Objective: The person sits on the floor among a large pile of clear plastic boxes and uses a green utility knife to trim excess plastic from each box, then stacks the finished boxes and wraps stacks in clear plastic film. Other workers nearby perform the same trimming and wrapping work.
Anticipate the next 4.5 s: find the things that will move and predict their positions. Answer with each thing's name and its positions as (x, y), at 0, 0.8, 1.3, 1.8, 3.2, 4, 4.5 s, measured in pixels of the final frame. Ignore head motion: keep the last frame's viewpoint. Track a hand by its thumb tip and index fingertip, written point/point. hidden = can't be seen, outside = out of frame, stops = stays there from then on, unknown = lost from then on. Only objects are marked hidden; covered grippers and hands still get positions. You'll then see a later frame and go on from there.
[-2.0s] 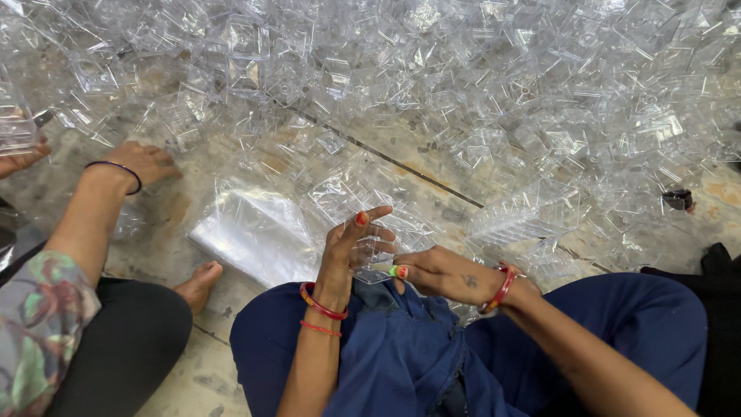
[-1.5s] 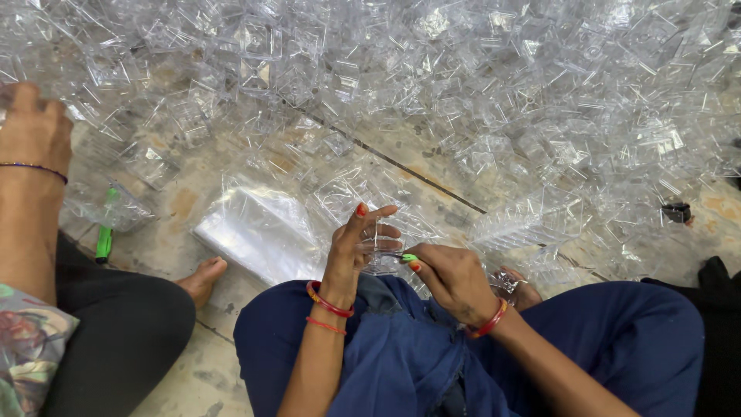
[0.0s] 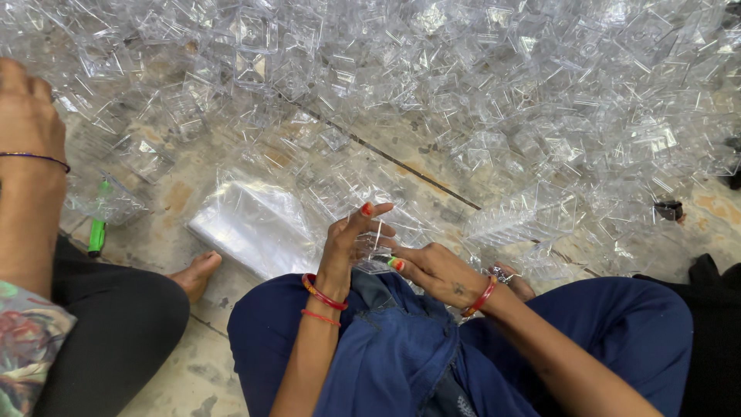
green utility knife: (396, 263) (406, 257) (420, 264) (414, 239) (638, 302) (422, 273) (423, 276)
small clear plastic box: (374, 248) (367, 230) (373, 226) (392, 252) hidden hidden hidden
small clear plastic box: hidden hidden hidden hidden hidden (371, 288) (381, 267)
left hand: (363, 208)/(388, 209) (381, 217)/(368, 194) (393, 240)/(370, 196) (401, 259)/(384, 214) (325, 140)/(322, 137) (376, 272)/(352, 285) (398, 271)/(371, 223)
right hand: (398, 264)/(393, 261) (379, 265)/(386, 239) (395, 262)/(398, 260) (384, 270)/(403, 213) (559, 299)/(574, 259) (396, 277)/(399, 282) (396, 288)/(404, 287)

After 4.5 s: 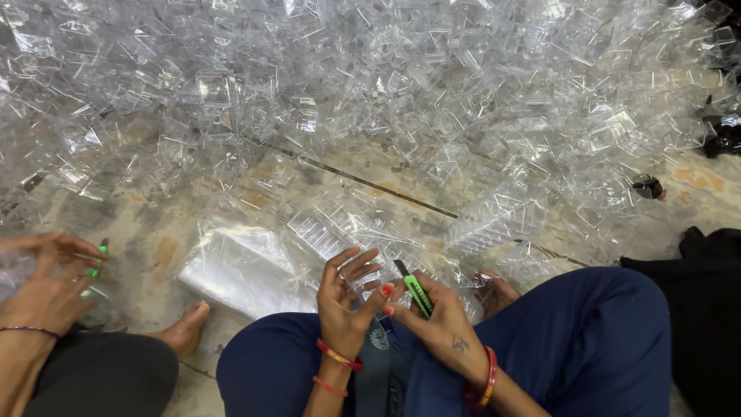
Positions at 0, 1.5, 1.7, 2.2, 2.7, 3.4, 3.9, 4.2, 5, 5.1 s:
green utility knife: (416, 292) (437, 291) (449, 294) (519, 259) (554, 214) (617, 250) (659, 275) (645, 277) (432, 283) (436, 279)
small clear plastic box: (373, 290) (408, 300) (418, 309) (479, 258) hidden hidden hidden hidden hidden hidden
small clear plastic box: hidden hidden hidden hidden hidden (259, 201) (252, 223) (257, 261) (384, 280) (387, 279)
left hand: (389, 291)/(358, 247) (409, 332)/(391, 259) (418, 340)/(416, 295) (404, 299)/(390, 268) (388, 280)/(385, 260) (272, 203)/(249, 187) (271, 211)/(262, 206) (283, 248)/(281, 242) (364, 274)/(364, 271) (368, 273)/(365, 266)
right hand: (390, 309)/(399, 305) (404, 329)/(417, 269) (416, 343)/(418, 274) (468, 282)/(487, 227) (511, 238)/(530, 182) (584, 243)/(629, 205) (633, 241)/(611, 240) (624, 247)/(589, 247) (406, 298)/(413, 254) (415, 291)/(412, 256)

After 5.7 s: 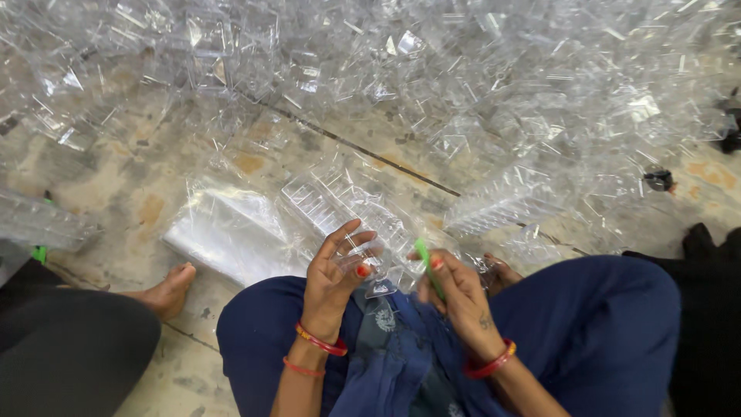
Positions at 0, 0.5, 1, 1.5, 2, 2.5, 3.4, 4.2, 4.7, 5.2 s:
green utility knife: (428, 268) (403, 278) (406, 276) (423, 266) (424, 291) (418, 278) (415, 277) (420, 258) (420, 258) (413, 241)
small clear plastic box: (373, 264) (345, 262) (352, 255) (352, 253) (385, 251) (362, 262) (351, 252) (357, 247) (356, 247) (368, 256)
left hand: (370, 270)/(358, 222) (363, 267)/(338, 224) (372, 264)/(339, 222) (377, 255)/(344, 224) (368, 272)/(374, 215) (389, 280)/(365, 224) (379, 263)/(352, 225) (390, 254)/(352, 220) (391, 251)/(355, 221) (330, 228)/(376, 220)
right hand: (436, 260)/(409, 259) (387, 288)/(406, 299) (397, 278)/(395, 298) (397, 278)/(403, 257) (431, 261)/(397, 287) (395, 299)/(423, 303) (395, 282)/(420, 297) (399, 270)/(441, 266) (401, 266)/(447, 277) (415, 249)/(428, 247)

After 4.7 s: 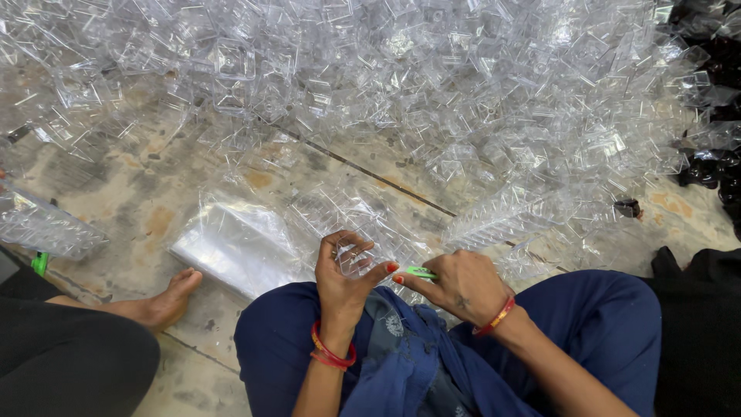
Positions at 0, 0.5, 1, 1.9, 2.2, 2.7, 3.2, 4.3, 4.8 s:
green utility knife: (419, 273) (414, 256) (403, 266) (394, 274) (420, 275) (423, 270) (465, 292) (693, 171) (396, 193)
small clear plastic box: (358, 262) (370, 270) (372, 277) (370, 276) (373, 272) (402, 285) (437, 332) hidden hidden
stack of nested clear plastic boxes: (500, 220) (500, 220) (500, 220) (500, 220) (500, 220) (500, 220) (500, 220) (553, 195) (383, 320)
left hand: (392, 266)/(357, 237) (336, 242)/(377, 237) (329, 241)/(380, 244) (328, 238)/(377, 244) (341, 241)/(377, 241) (404, 311)/(386, 242) (426, 347)/(441, 289) (466, 255)/(447, 202) outside/(344, 350)
right hand: (402, 281)/(444, 292) (416, 263)/(428, 262) (405, 268)/(420, 271) (398, 278)/(414, 275) (409, 279)/(428, 288) (396, 309)/(411, 250) (466, 351)/(442, 307) (668, 176)/(647, 139) (383, 182)/(360, 179)

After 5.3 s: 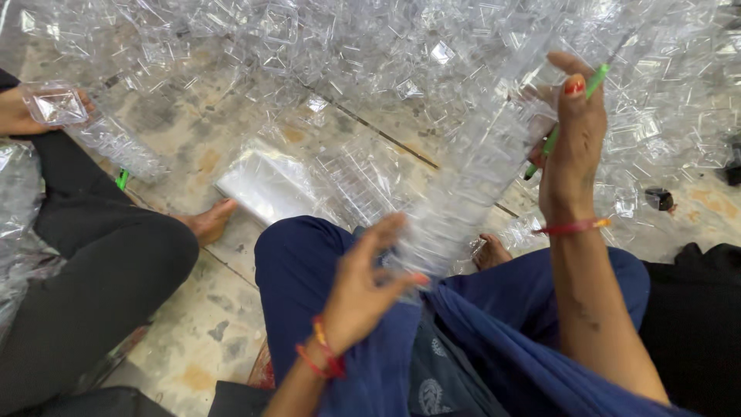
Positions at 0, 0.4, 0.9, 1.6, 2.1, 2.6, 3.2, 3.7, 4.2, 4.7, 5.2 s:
green utility knife: (575, 110) (411, 126) (389, 98) (375, 97) (372, 104) (358, 111) (356, 123) (356, 131) (344, 257) (377, 249) (499, 201)
stack of nested clear plastic boxes: (477, 180) (337, 200) (331, 180) (321, 192) (318, 199) (311, 203) (311, 211) (308, 216) (264, 214) (287, 176) (489, 109)
film-wrapped pack of clear boxes: (365, 191) (365, 191) (365, 191) (365, 191) (365, 191) (365, 191) (365, 191) (365, 191) (365, 191) (365, 191) (378, 208)
left hand: (423, 281)/(400, 212) (317, 288)/(292, 244) (323, 267)/(300, 236) (328, 274)/(288, 250) (321, 227)/(295, 177) (318, 205)/(284, 205) (309, 187)/(279, 191) (294, 168)/(257, 134) (240, 168)/(183, 112) (207, 205)/(173, 116) (442, 294)/(441, 228)
right hand: (575, 87)/(552, 58) (377, 128)/(387, 76) (363, 88)/(367, 72) (346, 100)/(350, 75) (341, 109)/(348, 78) (326, 117)/(332, 80) (321, 133)/(336, 81) (318, 144)/(332, 83) (304, 298)/(314, 241) (332, 282)/(349, 228) (458, 213)/(474, 179)

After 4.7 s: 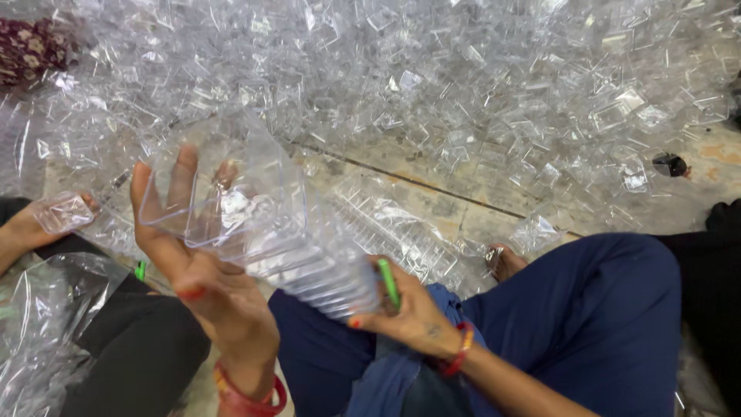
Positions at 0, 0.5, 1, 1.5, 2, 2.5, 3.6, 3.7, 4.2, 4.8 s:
green utility knife: (389, 283) (503, 206) (501, 225) (498, 226) (500, 233) (486, 250) (458, 306) (459, 302) (467, 288) (487, 256)
stack of nested clear plastic boxes: (278, 237) (464, 126) (462, 140) (464, 150) (449, 158) (429, 181) (394, 230) (400, 236) (408, 226) (421, 220)
film-wrapped pack of clear boxes: (405, 240) (386, 238) (359, 228) (349, 219) (332, 200) stops
left hand: (201, 286)/(165, 207) (471, 311)/(454, 245) (417, 267)/(406, 231) (417, 250)/(405, 218) (387, 221)/(385, 199) (336, 192)/(338, 194) (322, 187)/(356, 150) (330, 193)/(365, 157) (355, 214)/(368, 198) (378, 209)/(391, 161)
right hand: (351, 326)/(359, 267) (464, 227)/(472, 190) (469, 240)/(475, 193) (470, 243)/(472, 202) (473, 255)/(475, 213) (457, 273)/(467, 227) (433, 289)/(421, 285) (444, 276)/(426, 283) (456, 255)/(449, 264) (452, 266)/(476, 242)

